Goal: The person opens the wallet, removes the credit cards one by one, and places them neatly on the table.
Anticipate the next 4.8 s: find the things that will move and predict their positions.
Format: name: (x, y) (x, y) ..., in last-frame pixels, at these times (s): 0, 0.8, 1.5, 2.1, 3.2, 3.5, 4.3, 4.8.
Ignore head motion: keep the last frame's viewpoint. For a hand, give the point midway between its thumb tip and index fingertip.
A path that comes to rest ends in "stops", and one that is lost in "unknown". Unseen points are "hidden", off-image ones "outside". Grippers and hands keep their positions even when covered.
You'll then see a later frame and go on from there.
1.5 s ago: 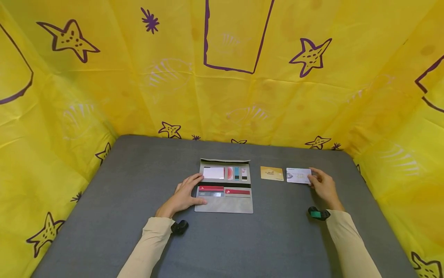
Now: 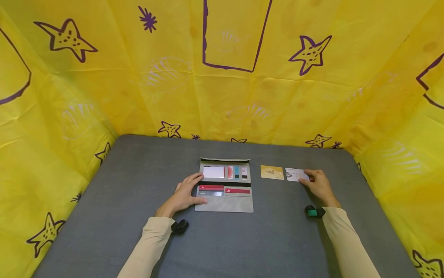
right hand: (302, 177) (303, 176) (286, 173) (268, 182) (244, 191) (242, 194) (245, 193) (246, 194)

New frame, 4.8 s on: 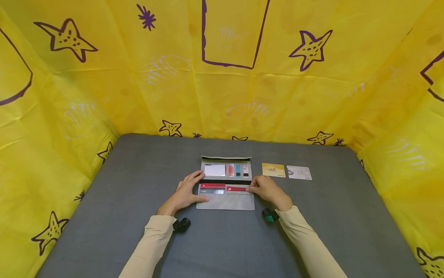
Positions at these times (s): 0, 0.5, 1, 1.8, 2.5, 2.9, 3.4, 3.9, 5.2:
red VIP card: (239, 189) (239, 189) (239, 189) (239, 187) (239, 186) (240, 185) (240, 183) (243, 182) (277, 175)
right hand: (247, 192) (248, 190) (247, 191) (249, 187) (247, 188) (246, 185) (247, 180) (249, 179) (284, 170)

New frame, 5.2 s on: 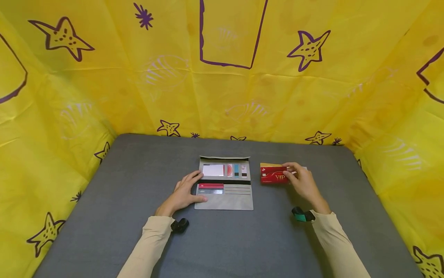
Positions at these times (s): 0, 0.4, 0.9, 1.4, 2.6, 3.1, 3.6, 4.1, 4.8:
red VIP card: (275, 175) (290, 173) (304, 172) (312, 174) (326, 174) stops
right hand: (282, 170) (298, 167) (314, 165) (323, 167) (331, 172) (329, 175) (327, 175) (325, 175) (301, 172)

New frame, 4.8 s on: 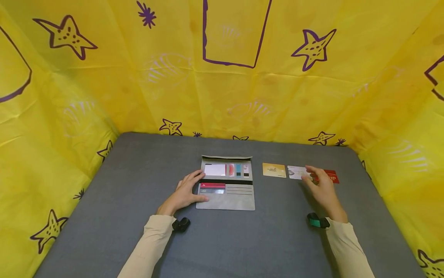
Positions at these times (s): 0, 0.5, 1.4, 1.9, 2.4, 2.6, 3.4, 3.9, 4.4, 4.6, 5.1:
right hand: (303, 173) (280, 176) (238, 185) (220, 193) (220, 193) (221, 193) (222, 186) stops

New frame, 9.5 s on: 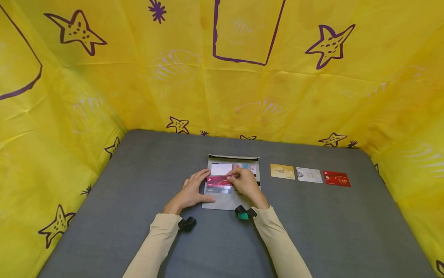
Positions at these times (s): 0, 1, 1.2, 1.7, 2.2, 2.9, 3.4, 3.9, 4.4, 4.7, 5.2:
red VIP card: (220, 181) (220, 182) (220, 182) (227, 174) (242, 179) (272, 186) (282, 189) stops
right hand: (225, 178) (225, 180) (224, 178) (233, 169) (249, 174) (279, 180) (290, 185) stops

